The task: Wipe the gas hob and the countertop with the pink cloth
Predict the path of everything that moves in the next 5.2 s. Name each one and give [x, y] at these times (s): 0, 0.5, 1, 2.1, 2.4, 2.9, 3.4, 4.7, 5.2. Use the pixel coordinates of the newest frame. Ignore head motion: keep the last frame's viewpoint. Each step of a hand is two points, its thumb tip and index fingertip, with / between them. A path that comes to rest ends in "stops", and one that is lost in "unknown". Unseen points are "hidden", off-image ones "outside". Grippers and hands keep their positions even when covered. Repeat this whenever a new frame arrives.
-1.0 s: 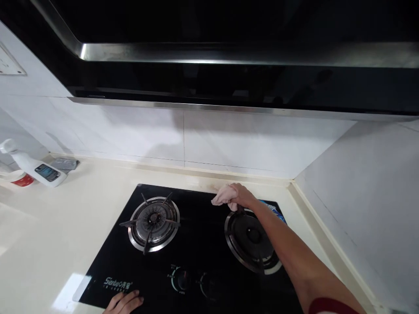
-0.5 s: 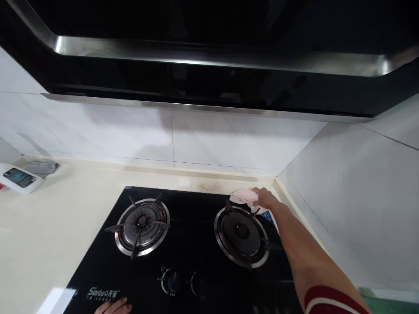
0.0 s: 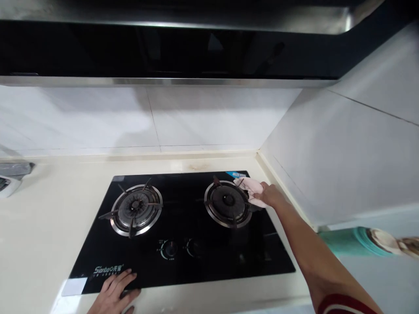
pink cloth: [251, 190] [263, 237] [215, 248] [168, 190] [179, 214] [159, 236] [123, 273] [95, 241] [113, 266]
left hand: [129, 302]/[139, 293] [159, 301]/[165, 292] [179, 297]/[188, 293] [134, 281]/[139, 272] [137, 281]/[139, 272] [145, 283]/[137, 266] [124, 307]/[110, 281] [104, 237]/[102, 227] [129, 274]/[131, 254]
right hand: [253, 193]/[260, 187] [262, 243]/[272, 237] [213, 247]/[213, 233] [163, 191]/[159, 183] [176, 217]/[167, 207] [163, 253]/[149, 245] outside/[106, 288] [139, 268]/[146, 254] [142, 269]/[148, 256]

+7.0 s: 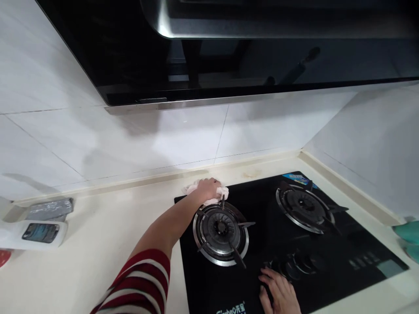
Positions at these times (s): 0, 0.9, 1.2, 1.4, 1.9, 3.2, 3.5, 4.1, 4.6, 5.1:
pink cloth: [209, 191] [180, 250] [172, 283] [168, 221] [172, 203] [156, 219] [158, 283] outside outside outside
left hand: [220, 197]/[221, 188] [191, 265]/[191, 247] [177, 283]/[177, 266] [171, 226]/[169, 216] [188, 196]/[185, 193] [167, 216]/[165, 206] [183, 276]/[182, 259] outside outside/[190, 289] outside
right hand: [263, 288]/[260, 281] [263, 290]/[260, 281] [262, 290]/[260, 281] [263, 290]/[260, 281] [263, 289]/[259, 281] [266, 289]/[262, 282] [266, 289]/[263, 282] outside outside/[198, 293] outside

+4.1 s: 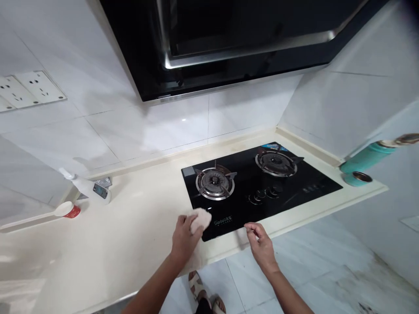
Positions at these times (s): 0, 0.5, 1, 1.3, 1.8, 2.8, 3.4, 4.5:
pink cloth: [198, 222] [201, 221] [238, 251] [280, 267] [215, 236] [224, 219] [200, 272] [191, 227]
left hand: [199, 229]/[198, 217] [194, 221]/[196, 208] [160, 253]/[160, 242] [160, 253]/[161, 242] [161, 254]/[161, 243] stops
right hand: [248, 229]/[244, 227] [200, 231]/[200, 209] [247, 260]/[242, 246] [285, 259]/[282, 246] [214, 252]/[214, 240] [213, 224]/[221, 208] [208, 275]/[204, 261] [193, 236]/[195, 224]

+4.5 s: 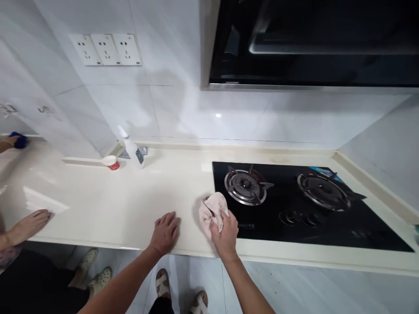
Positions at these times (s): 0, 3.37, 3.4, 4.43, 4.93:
pink cloth: [213, 215] [139, 224] [137, 229] [170, 237] [153, 205]
left hand: [177, 228]/[180, 220] [137, 231]/[139, 215] [133, 236]/[136, 220] [168, 255]/[174, 239] [154, 204]/[154, 196]

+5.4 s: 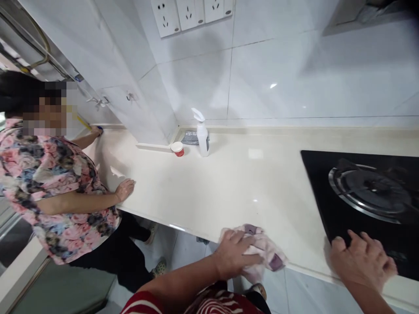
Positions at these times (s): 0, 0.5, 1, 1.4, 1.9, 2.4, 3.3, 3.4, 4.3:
pink cloth: [257, 251] [167, 219] [222, 238] [304, 263] outside outside outside outside outside
left hand: [257, 275]/[262, 261] [163, 229]/[164, 221] [218, 250]/[230, 248] [310, 288]/[316, 286] outside [322, 243]/[321, 230] [277, 227]/[276, 218] stops
right hand: [340, 239]/[346, 230] [338, 236]/[346, 232] [356, 237]/[346, 233] outside outside outside outside outside outside

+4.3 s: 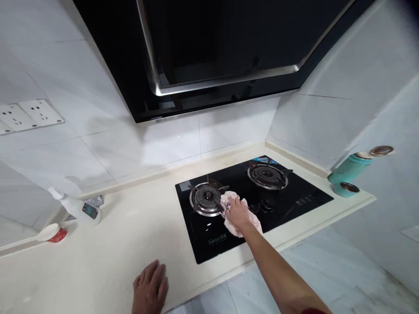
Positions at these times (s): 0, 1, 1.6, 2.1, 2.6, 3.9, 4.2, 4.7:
pink cloth: [238, 215] [225, 245] [184, 251] [279, 229] [255, 244] [243, 201] [239, 210] [214, 255]
right hand: [229, 209]/[229, 199] [245, 234]/[243, 218] [179, 276]/[174, 259] [278, 221]/[281, 217] [246, 247]/[241, 232] [237, 201]/[242, 197] [233, 213]/[233, 208] [203, 259]/[206, 258]

